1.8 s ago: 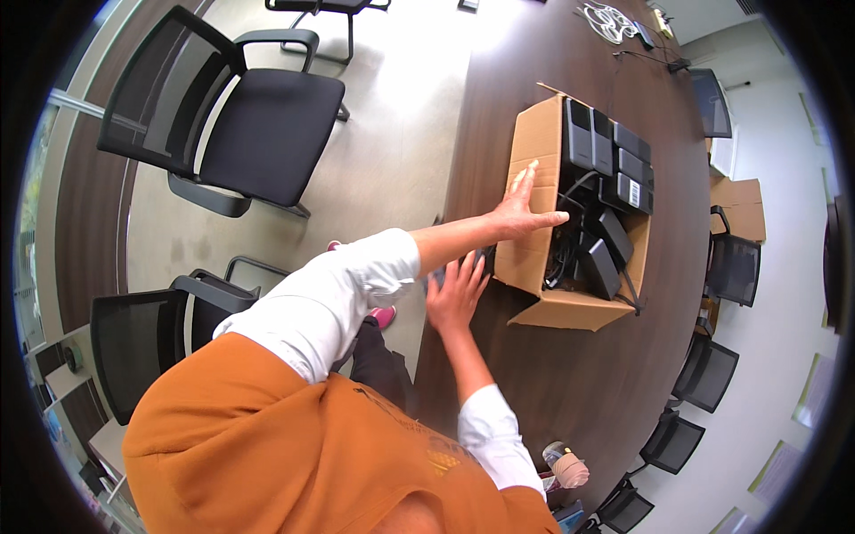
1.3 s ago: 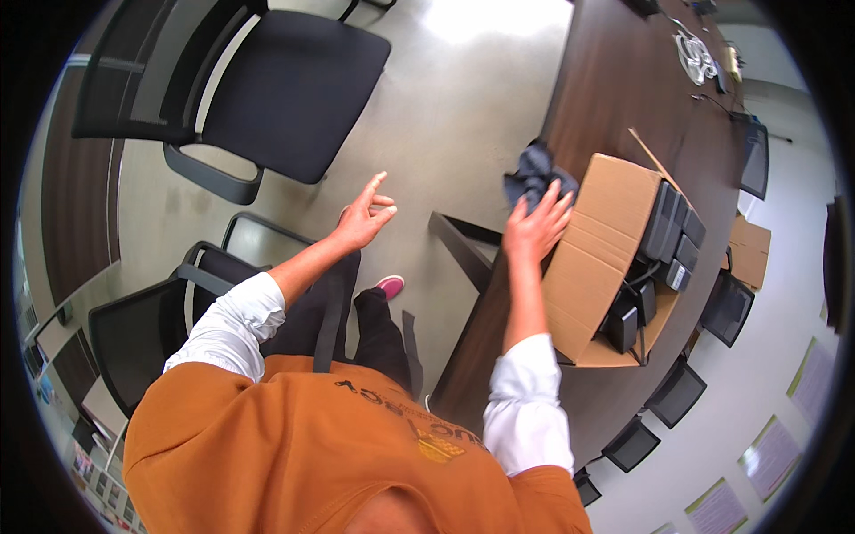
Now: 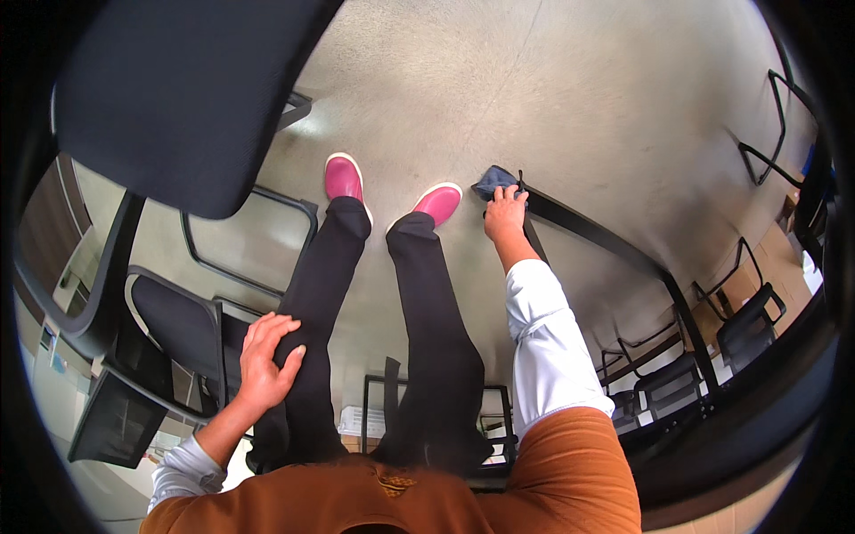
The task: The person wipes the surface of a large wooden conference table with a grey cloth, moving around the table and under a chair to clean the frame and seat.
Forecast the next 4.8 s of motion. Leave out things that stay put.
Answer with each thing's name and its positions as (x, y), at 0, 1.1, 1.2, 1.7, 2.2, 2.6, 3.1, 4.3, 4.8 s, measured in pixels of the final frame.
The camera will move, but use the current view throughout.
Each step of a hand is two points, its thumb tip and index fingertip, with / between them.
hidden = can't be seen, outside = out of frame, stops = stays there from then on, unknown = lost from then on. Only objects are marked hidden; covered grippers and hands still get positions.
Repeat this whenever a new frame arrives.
grey cloth: (496, 183) (533, 351) (567, 393) hidden hidden hidden hidden hidden hidden
left hand: (299, 351)/(294, 326) (284, 345)/(277, 317) (262, 335)/(255, 302) (256, 220)/(252, 134) unknown
right hand: (491, 212)/(497, 203) (530, 365)/(536, 348) (609, 394)/(611, 361) unknown

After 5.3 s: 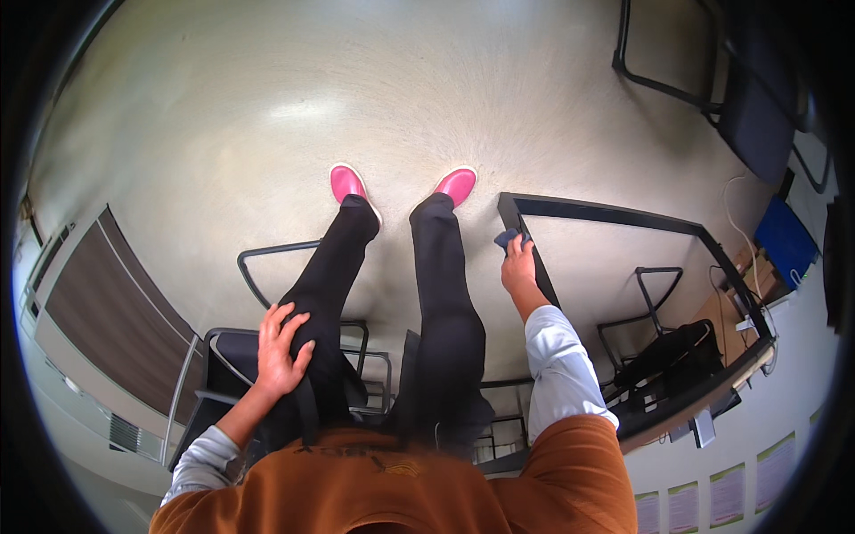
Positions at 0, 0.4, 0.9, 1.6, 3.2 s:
grey cloth: (509, 239) (502, 197) (527, 242) (581, 183) (748, 195)
left hand: (308, 345)/(303, 317) (307, 319)/(304, 298) (318, 313)/(317, 291) (555, 150)/(573, 97) unknown
right hand: (508, 267)/(514, 255) (499, 209)/(508, 194) (527, 267)/(530, 267) (604, 206)/(591, 213) (755, 205)/(752, 202)

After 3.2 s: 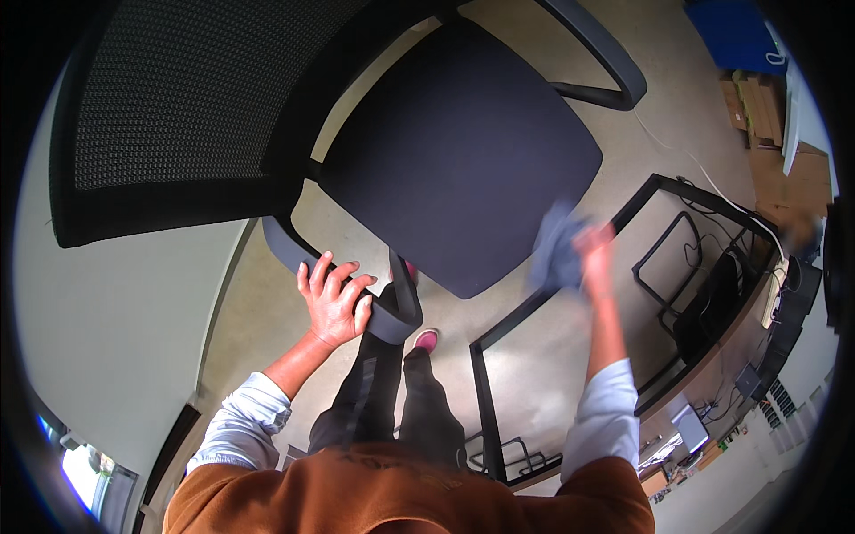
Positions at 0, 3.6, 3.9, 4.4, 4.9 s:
grey cloth: (558, 248) (496, 312) (547, 297) (598, 262) (634, 209)
right hand: (577, 242)/(577, 238) (498, 320)/(498, 319) (565, 314)/(558, 307) (603, 263)/(610, 263) (627, 208)/(639, 212)

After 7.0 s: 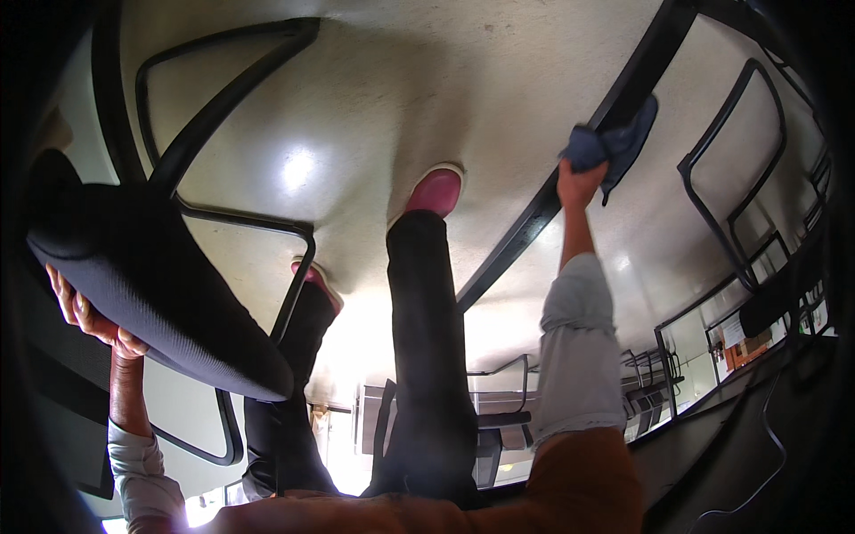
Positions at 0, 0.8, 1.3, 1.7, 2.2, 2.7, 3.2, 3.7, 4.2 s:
grey cloth: (608, 147) (439, 389) (348, 489) (357, 512) (372, 522) (372, 498) (403, 501) (412, 495) (441, 490)
left hand: (130, 330)/(77, 288) (188, 287)/(153, 252) (324, 465)/(336, 454) (335, 518)/(341, 514) (384, 523)/(384, 519) (378, 511)/(381, 508) (399, 501)/(403, 499) (413, 496)/(417, 495) (442, 490)/(444, 489)
right hand: (562, 155)/(603, 155) (418, 398)/(437, 383) (360, 524)/(357, 510) (363, 514)/(368, 505) (349, 487)/(349, 481) (362, 485)/(373, 489) (312, 430)/(314, 426) (375, 446)/(375, 443) (381, 438)/(382, 436)

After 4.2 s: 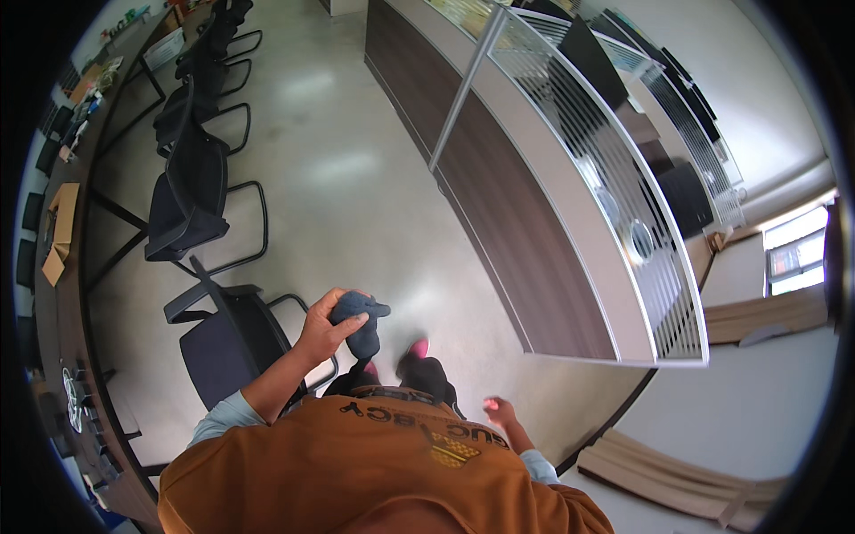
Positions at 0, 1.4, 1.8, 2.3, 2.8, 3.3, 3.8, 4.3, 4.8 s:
grey cloth: (358, 320) (301, 30) (277, 13) outside outside outside outside outside outside
left hand: (362, 316)/(361, 303) (292, 22)/(292, 28) (274, 9)/(272, 12) outside outside outside outside outside outside
right hand: (482, 401)/(482, 395) (402, 110)/(404, 113) (338, 32)/(336, 32) (359, 47)/(360, 49) outside (334, 5)/(337, 7) outside outside outside

